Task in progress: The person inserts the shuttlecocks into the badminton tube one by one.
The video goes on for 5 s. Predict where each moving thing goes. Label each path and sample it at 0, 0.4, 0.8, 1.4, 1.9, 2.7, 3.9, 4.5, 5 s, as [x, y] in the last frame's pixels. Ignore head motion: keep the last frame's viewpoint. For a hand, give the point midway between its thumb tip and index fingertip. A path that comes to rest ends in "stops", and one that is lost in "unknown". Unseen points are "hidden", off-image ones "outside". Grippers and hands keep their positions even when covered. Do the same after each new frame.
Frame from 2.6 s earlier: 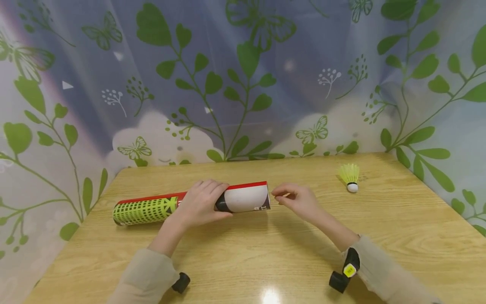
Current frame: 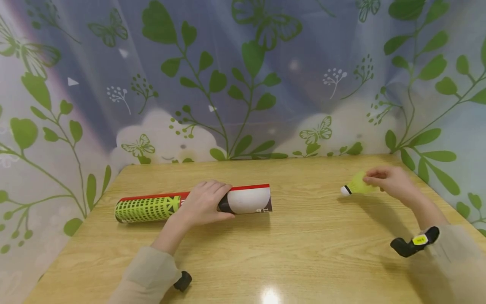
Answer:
yellow shuttlecock: [358, 184] [341, 188] [323, 190] [300, 194] [283, 195] [277, 194] hidden hidden hidden
right hand: [357, 175] [342, 180] [327, 184] [307, 189] [288, 193] [277, 194] [270, 196] [273, 193] [295, 184]

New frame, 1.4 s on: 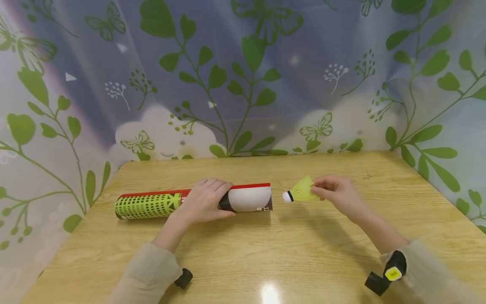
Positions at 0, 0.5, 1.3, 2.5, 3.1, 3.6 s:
yellow shuttlecock: [301, 191] [283, 192] [278, 191] hidden hidden hidden
right hand: [307, 186] [288, 191] [277, 191] [270, 193] [273, 190] [296, 181]

